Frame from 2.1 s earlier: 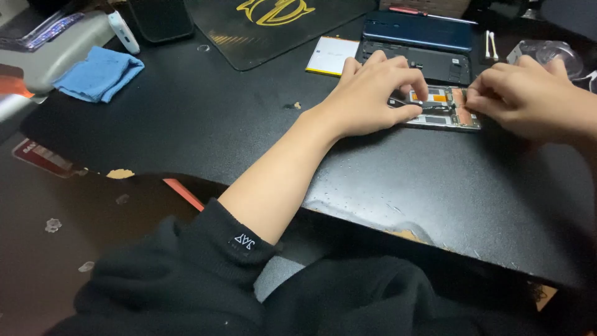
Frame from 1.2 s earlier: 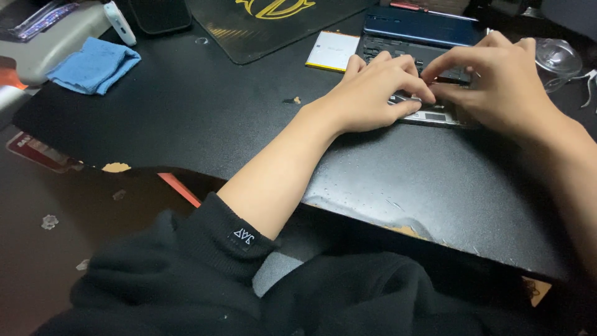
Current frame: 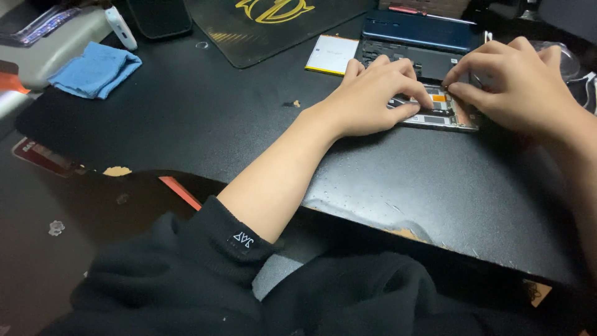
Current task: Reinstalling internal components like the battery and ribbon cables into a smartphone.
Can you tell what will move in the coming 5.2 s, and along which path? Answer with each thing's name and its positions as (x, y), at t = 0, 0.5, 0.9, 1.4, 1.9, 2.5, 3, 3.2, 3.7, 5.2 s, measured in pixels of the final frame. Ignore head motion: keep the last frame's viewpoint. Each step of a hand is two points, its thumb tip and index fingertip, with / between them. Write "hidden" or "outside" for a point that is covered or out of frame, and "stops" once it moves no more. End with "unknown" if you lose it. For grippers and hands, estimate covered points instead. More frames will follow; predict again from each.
left hand: (418, 107)/(431, 111) (440, 112)/(453, 111) (448, 113)/(456, 102) (446, 110)/(456, 107) (443, 109)/(456, 109) (446, 106)/(455, 114) (442, 104)/(455, 117) (441, 114)/(455, 121) (454, 129)/(456, 123) (480, 126)/(476, 121)
right hand: (450, 89)/(450, 89) (463, 81)/(450, 89) (460, 83)/(453, 88) (459, 82)/(451, 91) (458, 79)/(451, 88) (458, 81)/(451, 85) (457, 85)/(448, 87) (458, 88)/(448, 87) (457, 87)/(450, 91) (483, 103)/(488, 88)

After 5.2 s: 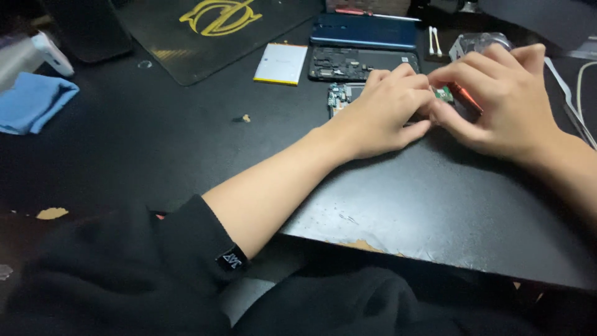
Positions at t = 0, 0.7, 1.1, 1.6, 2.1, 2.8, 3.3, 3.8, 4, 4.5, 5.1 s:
black ribbon flex cable: hidden (409, 112) (410, 111) (405, 101) (401, 96) (395, 68) (375, 31) (386, 48) (390, 54) (399, 67) (380, 106)
left hand: (432, 125)/(427, 119) (429, 125)/(418, 116) (429, 119)/(425, 117) (422, 105)/(412, 107) (427, 95)/(411, 106) (415, 58)/(402, 73) (398, 21)/(394, 31) (379, 19)/(373, 42) (389, 19)/(376, 38) (413, 57)/(427, 51) (352, 38)/(355, 33)
right hand: (431, 101)/(434, 86) (431, 127)/(434, 89) (430, 128)/(433, 91) (431, 127)/(431, 92) (431, 128)/(429, 94) (432, 127)/(429, 93) (431, 129)/(427, 94) (432, 131)/(427, 92) (430, 128)/(428, 93) (431, 99)/(447, 74) (416, 107)/(420, 95)

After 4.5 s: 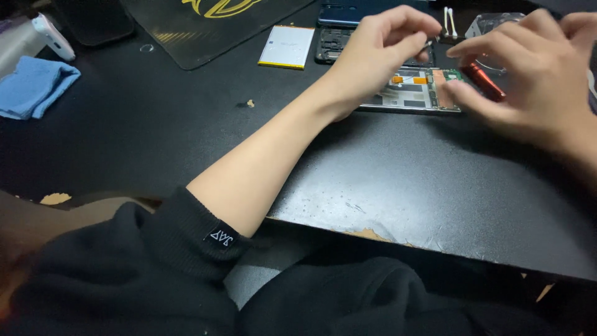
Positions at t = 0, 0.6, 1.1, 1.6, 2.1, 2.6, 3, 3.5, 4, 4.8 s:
black ribbon flex cable: (410, 49) (389, 91) stops
left hand: (426, 37)/(441, 31) (361, 17)/(364, 11) (353, 95)/(359, 63) (350, 95)/(352, 60) (352, 98)/(349, 69) (347, 96)/(342, 70) (349, 100)/(336, 70) (348, 97)/(349, 60) (343, 86)/(349, 76) (345, 82)/(350, 78)
right hand: (443, 82)/(461, 56) (428, 92)/(432, 79) (425, 96)/(426, 85) (425, 90)/(420, 85) (431, 90)/(425, 90) (429, 89)/(423, 86) (430, 87)/(424, 84) (427, 85)/(421, 84) (425, 87)/(420, 87) (426, 91)/(419, 87)

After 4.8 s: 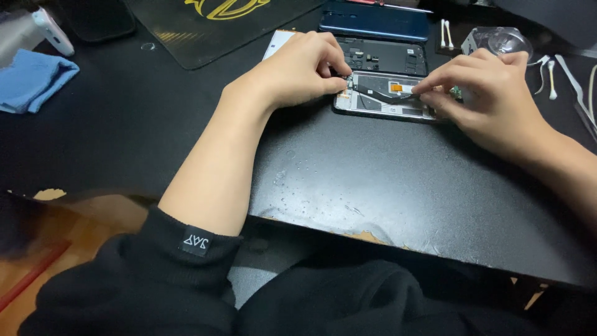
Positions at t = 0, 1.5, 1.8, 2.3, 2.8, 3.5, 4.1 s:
left hand: (345, 86)/(349, 83) (349, 75)/(325, 89) (350, 73)/(330, 91) (351, 75)/(332, 89) (356, 64)/(330, 83) (359, 62)/(326, 83) (363, 62)/(330, 83)

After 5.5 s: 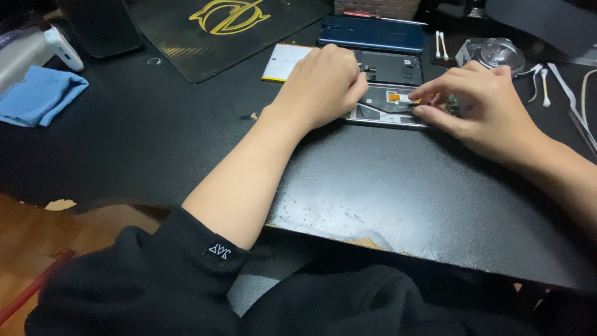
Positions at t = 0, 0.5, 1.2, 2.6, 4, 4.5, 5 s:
black ribbon flex cable: (382, 108) (385, 110) hidden (400, 98) hidden hidden hidden
left hand: (361, 74)/(341, 86) (362, 62)/(352, 69) (431, 92)/(415, 105) (414, 91)/(407, 103) (415, 106)/(406, 116) (413, 105)/(401, 113) (416, 105)/(403, 110)
right hand: (416, 115)/(412, 103) (418, 114)/(413, 101) (428, 108)/(457, 68) (421, 133)/(427, 82) (423, 135)/(425, 78) (422, 135)/(424, 76) (463, 98)/(431, 102)

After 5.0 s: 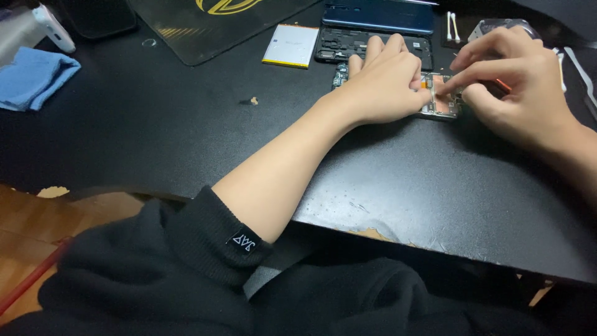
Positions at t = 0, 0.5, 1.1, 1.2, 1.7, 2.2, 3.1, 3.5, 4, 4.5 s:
left hand: (424, 91)/(410, 97) (426, 93)/(411, 96) (435, 93)/(414, 86) (435, 93)/(416, 89) (428, 97)/(421, 98) (427, 97)/(423, 97) (433, 93)/(423, 94) stops
right hand: (475, 83)/(441, 88) (470, 88)/(435, 93) (427, 117)/(443, 106) (431, 119)/(443, 104) (431, 118)/(439, 106) (430, 117)/(436, 103) (435, 115)/(443, 106) (439, 107)/(441, 98) (436, 103)/(443, 102) (435, 98)/(438, 99)

